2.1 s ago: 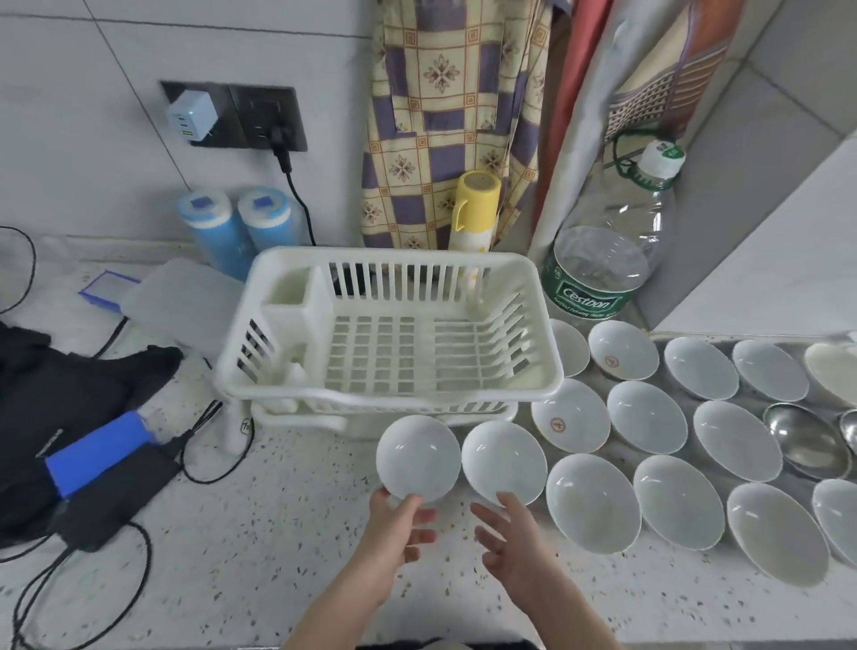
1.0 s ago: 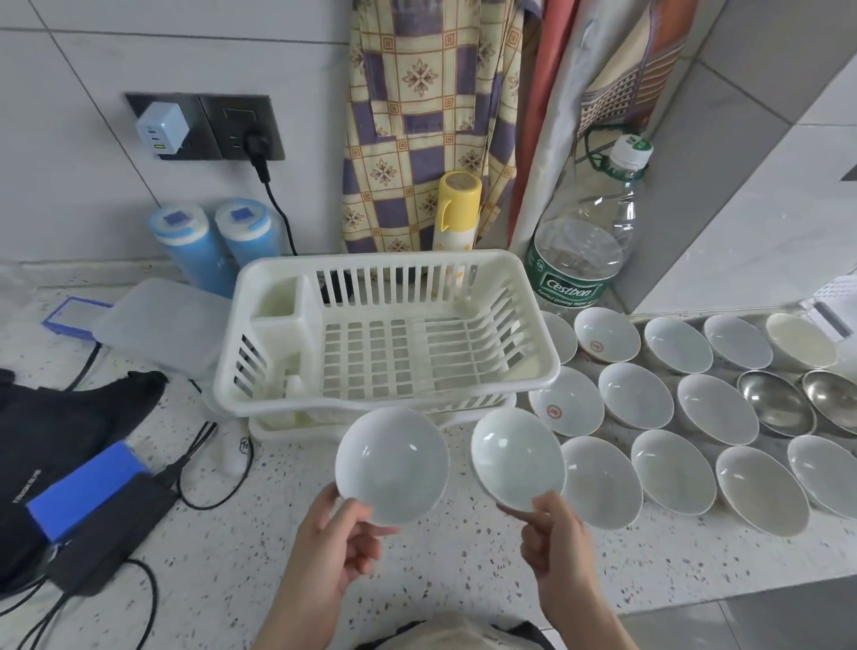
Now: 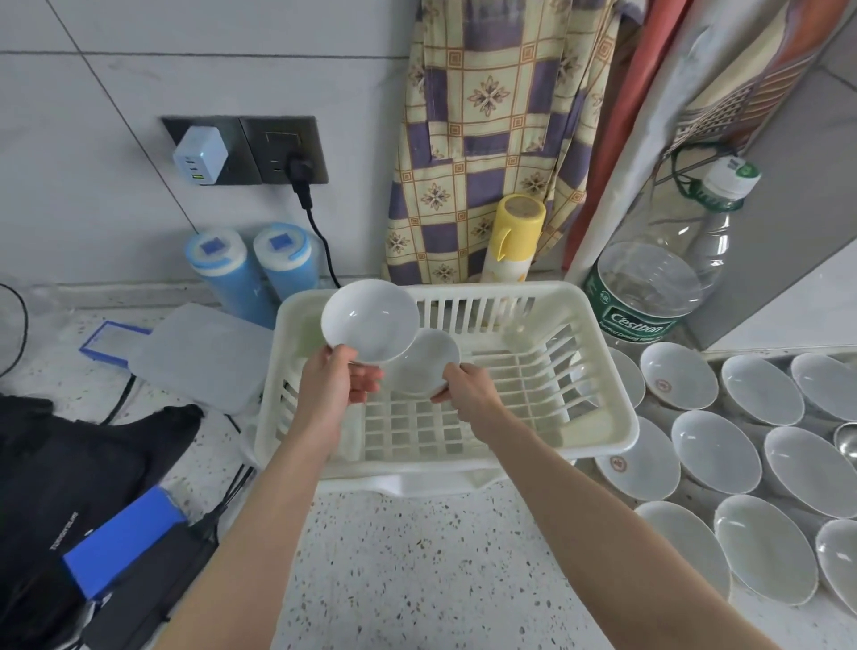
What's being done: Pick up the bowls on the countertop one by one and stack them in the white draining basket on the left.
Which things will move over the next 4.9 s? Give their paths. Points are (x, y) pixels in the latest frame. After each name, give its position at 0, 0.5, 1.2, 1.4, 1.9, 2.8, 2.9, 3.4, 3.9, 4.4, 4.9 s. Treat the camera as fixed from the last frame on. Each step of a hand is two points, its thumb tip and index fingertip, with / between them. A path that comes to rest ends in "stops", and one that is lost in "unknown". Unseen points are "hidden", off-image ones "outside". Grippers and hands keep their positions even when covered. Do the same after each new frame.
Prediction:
small white bowl: (370, 320) (381, 330) (398, 357) (399, 360) (402, 356) (400, 355) (400, 355) (394, 352) stops
left hand: (350, 355)/(360, 346) (356, 360)/(368, 352) (370, 377)/(381, 371) (371, 380)/(382, 372) (380, 380)/(382, 369) (401, 387)/(366, 341) (399, 385)/(363, 338) (392, 382)/(351, 334) (401, 374)/(413, 358) (544, 544)/(552, 539) (655, 587)/(645, 578)
right hand: (451, 377)/(439, 380) (422, 373)/(416, 372) (437, 365)/(419, 373) (441, 355)/(430, 359) (435, 373)/(434, 340) (441, 359)/(428, 364) (440, 360)/(425, 365) (435, 375)/(426, 356) (524, 422)/(509, 401) (675, 547)/(664, 530) (804, 605)/(772, 620)

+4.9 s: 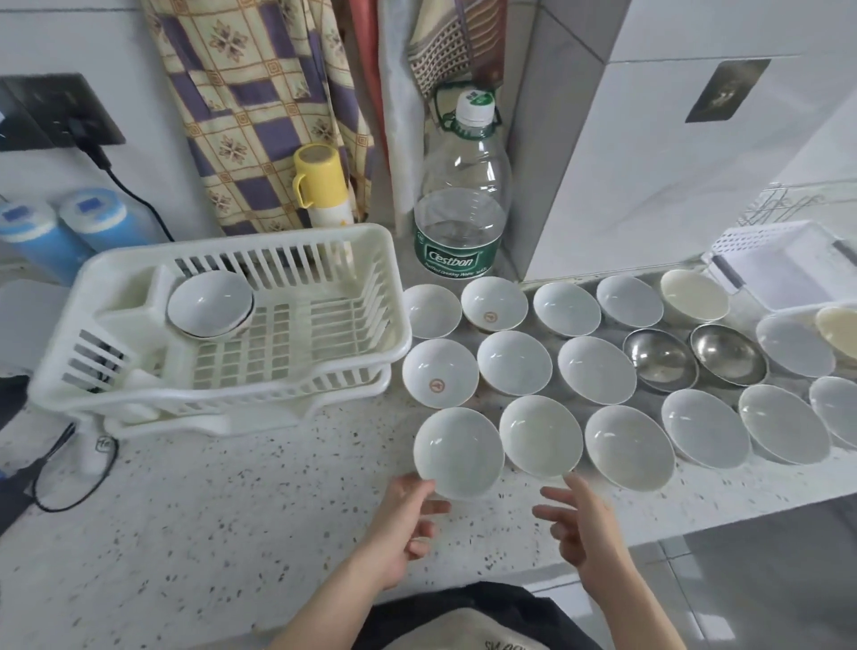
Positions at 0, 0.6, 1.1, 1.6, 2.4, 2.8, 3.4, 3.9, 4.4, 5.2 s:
white ceramic bowl: (458, 453) (456, 454) (408, 446) (232, 383) (76, 252) (103, 235) (99, 233) (106, 237) (167, 267) (201, 293)
white ceramic bowl: (541, 436) (539, 436) (525, 434) (421, 376) (227, 265) (220, 280) (219, 298) (216, 300) (177, 315) hidden
left hand: (437, 477)/(436, 473) (443, 496)/(437, 469) (389, 488)/(389, 461) (204, 437)/(222, 405) (68, 297)/(75, 281) (96, 272)/(100, 261) (93, 271)/(96, 259) (90, 270)/(104, 261) (128, 287)/(154, 282) (165, 300)/(168, 273)
right hand: (562, 475)/(541, 493) (548, 469)/(544, 464) (533, 478)/(527, 468) (434, 417)/(429, 421) (245, 293)/(231, 294) (244, 300)/(234, 307) (243, 311)/(232, 306) (235, 310)/(254, 293) (201, 277)/(214, 267) (233, 304)/(242, 287)

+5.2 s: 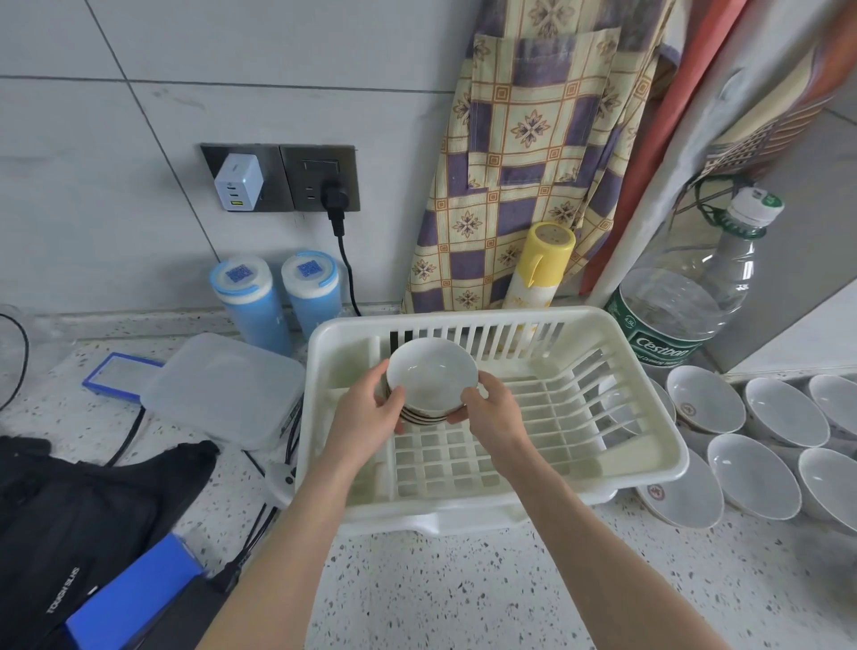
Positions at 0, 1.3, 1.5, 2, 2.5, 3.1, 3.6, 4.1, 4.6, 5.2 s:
white bowl with red emblem: (684, 492) (684, 492) (684, 492) (684, 492) (684, 492) (681, 484) (677, 500) (752, 549) (510, 457) (458, 370)
plain white bowl: (754, 476) (754, 476) (754, 476) (754, 476) (754, 476) (753, 475) (769, 477) (843, 441) (601, 371) (517, 372)
left hand: (401, 383)/(393, 350) (388, 373)/(376, 349) (386, 370)/(380, 348) (538, 509)/(554, 491) (695, 545)/(690, 544) (681, 514)/(679, 507) (683, 550)/(669, 527) (746, 610)/(713, 556) (499, 515)/(498, 487) (441, 412)/(441, 391)
right hand: (468, 392)/(463, 368) (472, 388)/(462, 401) (487, 407)/(474, 411) (642, 441)/(620, 432) (753, 511)/(729, 504) (769, 508)/(754, 507) (789, 523)/(768, 506) (847, 499)/outside (628, 409)/(609, 407) (534, 400)/(523, 397)

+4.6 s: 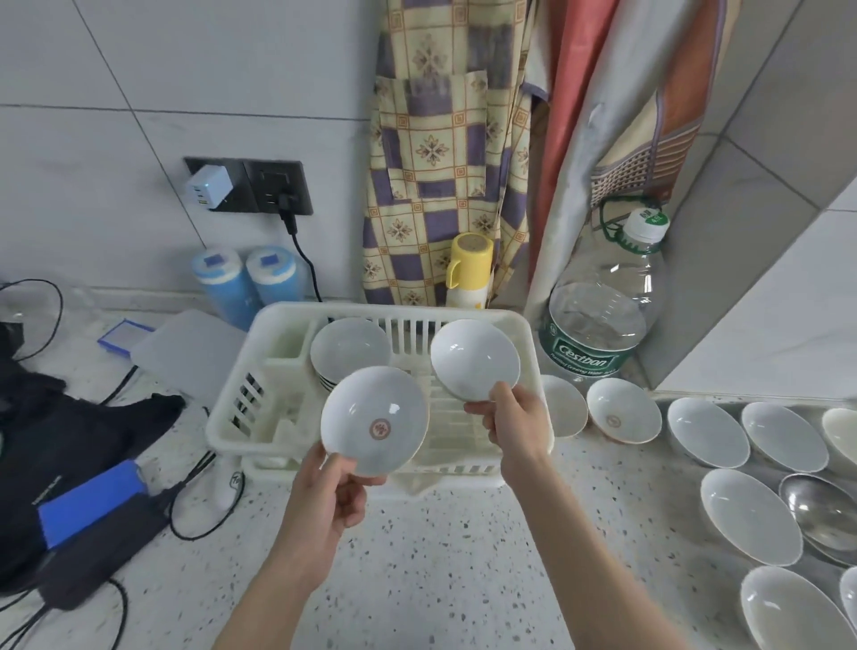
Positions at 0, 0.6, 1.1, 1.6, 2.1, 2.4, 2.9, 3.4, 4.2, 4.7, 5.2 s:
white bowl with red emblem: (375, 420) (357, 349) (359, 347) (414, 351) (439, 354) (429, 363) (424, 365) stops
plain white bowl: (475, 359) (433, 363) (429, 369) (422, 375) (415, 381) hidden hidden hidden hidden hidden hidden
small grayish-white bowl: (561, 406) (561, 406) (561, 406) (561, 406) (561, 406) (561, 406) (561, 406) (561, 406) (561, 406) (553, 405) (570, 443)
white bowl with red emblem: (624, 410) (624, 410) (624, 410) (624, 410) (624, 410) (624, 410) (624, 410) (624, 410) (624, 410) (627, 410) (639, 422)
left hand: (352, 464)/(361, 443) (335, 380)/(341, 365) (339, 377)/(350, 365) (392, 376)/(393, 372) (404, 385)/(410, 391) (406, 390)/(411, 393) (409, 389)/(415, 392) (447, 436)/(460, 434) (584, 440)/(585, 444) (557, 437)/(542, 426) (559, 482)/(551, 462)
right hand: (495, 395)/(484, 394) (446, 390)/(441, 388) (445, 402)/(441, 393) (467, 360)/(448, 361) (462, 374)/(455, 371) (456, 376)/(451, 375) (447, 372)/(458, 369) (560, 434)/(550, 417) (655, 462)/(646, 463) (631, 435)/(622, 440) (643, 456)/(627, 454)

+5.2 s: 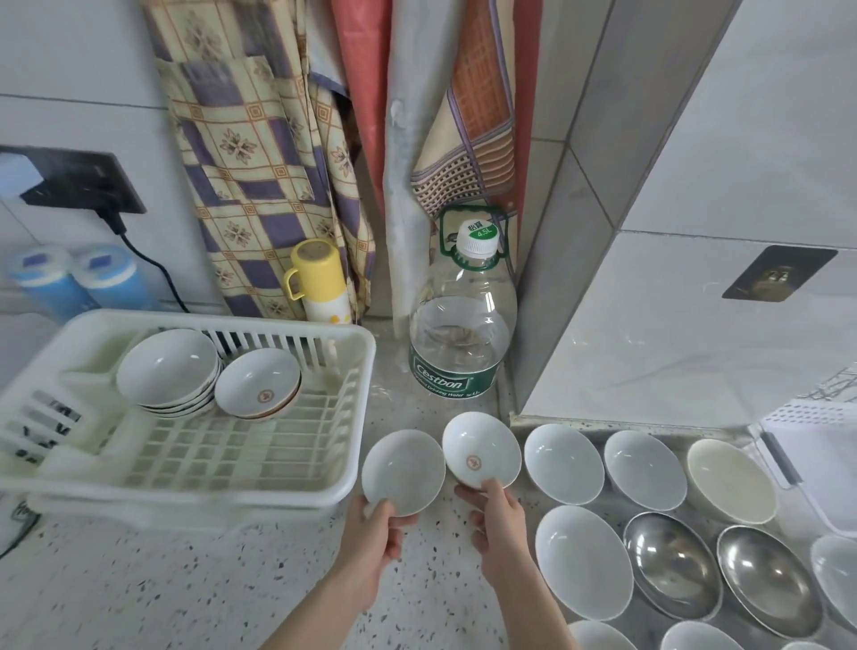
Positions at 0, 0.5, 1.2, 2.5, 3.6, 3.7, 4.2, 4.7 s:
small grayish-white bowl: (403, 473) (380, 552) (162, 459) (154, 350) (160, 357) (161, 357) (180, 362) (231, 364)
white bowl with red emblem: (482, 450) (470, 459) (311, 393) (257, 363) (258, 380) (259, 380) (266, 381) hidden
left hand: (388, 516)/(387, 493) (339, 577)/(349, 549) (119, 501)/(139, 474) (125, 386)/(142, 366) (132, 391)/(145, 375) (133, 392)/(146, 375) (147, 392)/(159, 375) (199, 379)/(199, 362)
right hand: (483, 488)/(470, 486) (480, 505)/(463, 506) (318, 436)/(303, 433) (271, 393)/(255, 393) (268, 399)/(287, 379) (267, 398)/(290, 378) (270, 387)/(309, 381) (258, 390)/(263, 367)

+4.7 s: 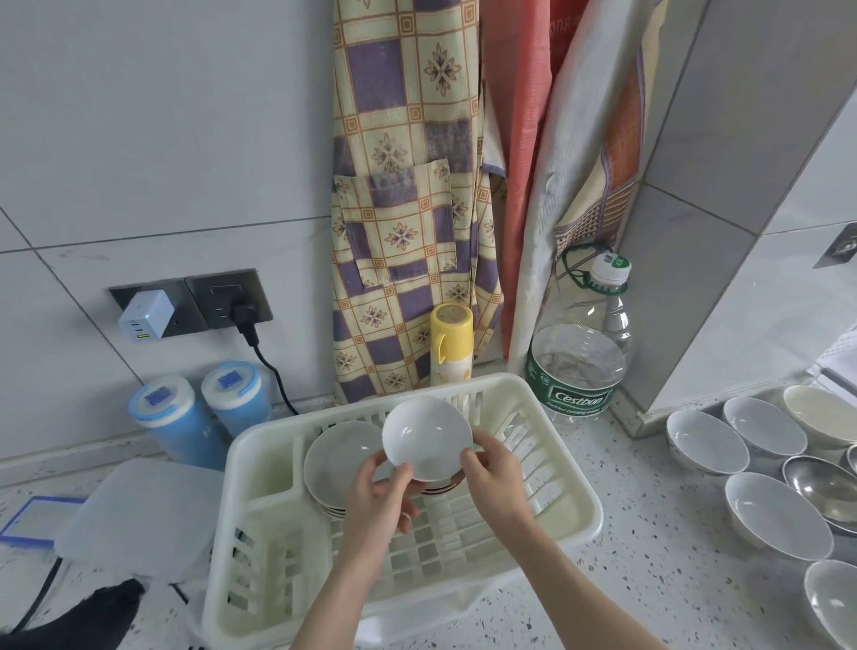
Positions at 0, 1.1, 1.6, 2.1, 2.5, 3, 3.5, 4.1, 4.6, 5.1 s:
larger off-white bowl: (833, 603) (833, 603) (833, 603) (833, 603) (833, 603) (833, 603) (849, 620) (844, 618) (699, 566) (443, 590)
larger bluish-white bowl: outside outside outside outside outside outside outside outside (774, 547) (613, 473)
left hand: (410, 461)/(396, 446) (421, 485)/(423, 510) (403, 509)/(414, 504) (485, 648)/outside outside outside/(832, 626) outside/(816, 629) outside/(825, 636) (697, 625)/(695, 601) outside/(435, 628)
right hand: (465, 455)/(453, 433) (464, 460)/(467, 440) (493, 449)/(487, 426) (630, 578)/(623, 545) (749, 551)/(735, 528) outside outside outside (851, 618)/(836, 600) (683, 541)/(663, 531)

